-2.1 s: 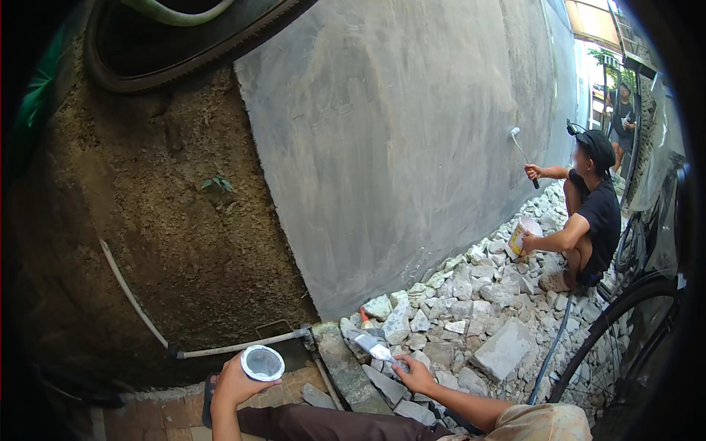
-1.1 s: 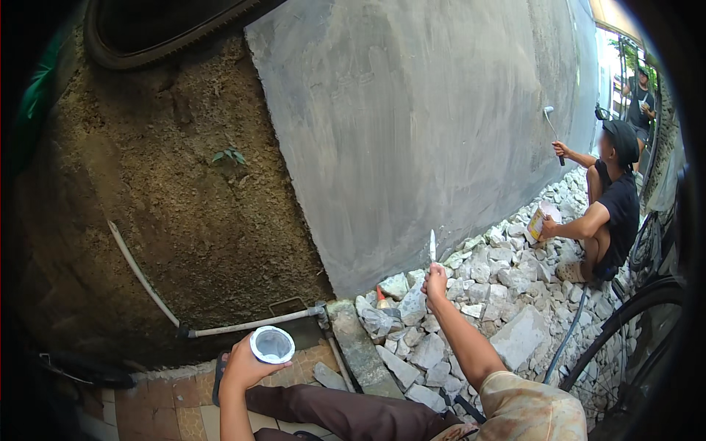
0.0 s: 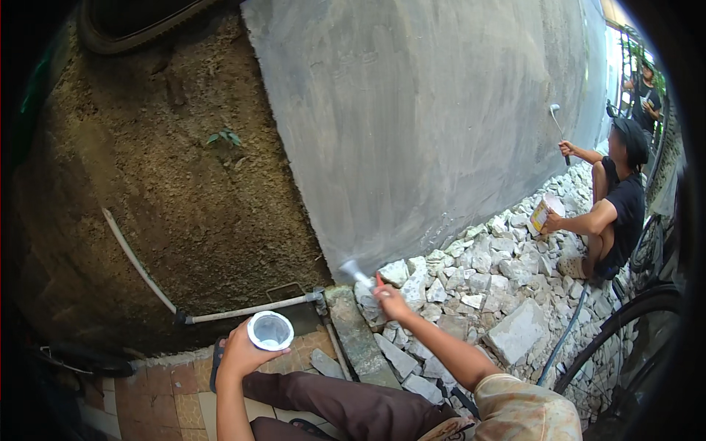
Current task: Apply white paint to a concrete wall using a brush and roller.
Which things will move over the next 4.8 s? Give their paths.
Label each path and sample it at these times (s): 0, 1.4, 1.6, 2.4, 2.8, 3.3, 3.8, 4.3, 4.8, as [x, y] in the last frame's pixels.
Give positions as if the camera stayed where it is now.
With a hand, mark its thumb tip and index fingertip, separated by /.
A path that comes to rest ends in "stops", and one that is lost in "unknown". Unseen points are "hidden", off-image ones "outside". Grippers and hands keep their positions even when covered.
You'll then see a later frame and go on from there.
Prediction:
paint-covered flat paintbrush: [363, 279] [441, 237] [386, 257] [364, 276] [417, 229] [351, 280] [439, 221] [366, 257] [423, 223]
right hand: [374, 291]/[373, 294] [439, 251]/[436, 254] [392, 275]/[390, 277] [378, 287]/[376, 288] [426, 242]/[425, 245] [368, 290]/[368, 292] [437, 240]/[434, 241] [377, 269]/[377, 271] [428, 239]/[429, 241]

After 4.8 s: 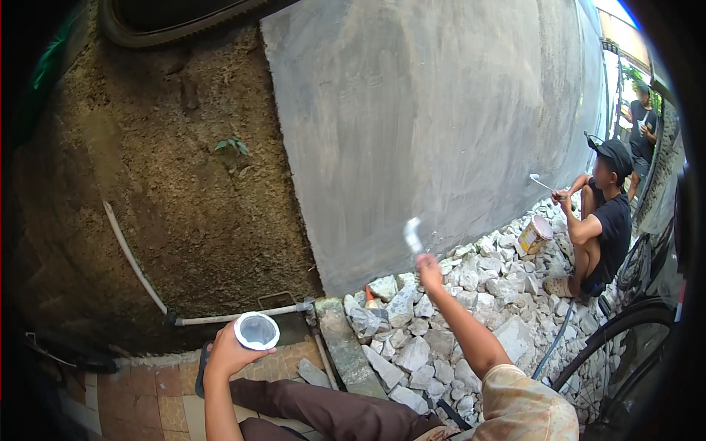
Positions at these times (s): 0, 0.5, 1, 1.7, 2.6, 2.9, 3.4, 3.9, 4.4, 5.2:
small white plastic paint cup: [256, 332] [245, 338] [251, 336] [248, 335] [242, 335] [246, 334] [243, 337] [240, 336] [245, 334] [246, 332]
paint-covered flat paintbrush: [414, 240] [453, 223] [405, 278] [409, 276] [460, 251] [388, 293] [382, 286] [409, 266] [443, 254] [443, 228]
left hand: [275, 351]/[256, 323] [264, 356]/[245, 331] [268, 355]/[252, 330] [267, 355]/[249, 329] [263, 356]/[245, 329] [266, 354]/[249, 328] [263, 357]/[244, 331] [262, 357]/[242, 329] [265, 355]/[246, 326] [266, 353]/[246, 325]
right hand: [418, 255]/[418, 258] [455, 236]/[453, 239] [413, 283]/[414, 284] [420, 283]/[421, 283] [454, 258]/[452, 261] [409, 293]/[404, 293] [394, 294]/[392, 297] [408, 279]/[407, 282] [434, 267]/[431, 269] [438, 245]/[437, 247]

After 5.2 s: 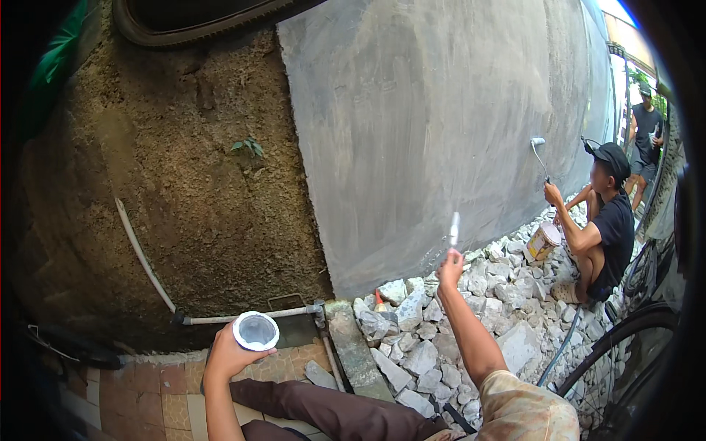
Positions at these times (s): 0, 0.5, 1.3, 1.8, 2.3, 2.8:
paint-covered flat paintbrush: [453, 233] [431, 230] [420, 221] [358, 311] [435, 219] [419, 220]
right hand: [448, 250]/[446, 251] [435, 244]/[435, 245] [415, 251]/[418, 246] [368, 320]/[372, 316] [431, 240]/[432, 239] [429, 230]/[434, 227]

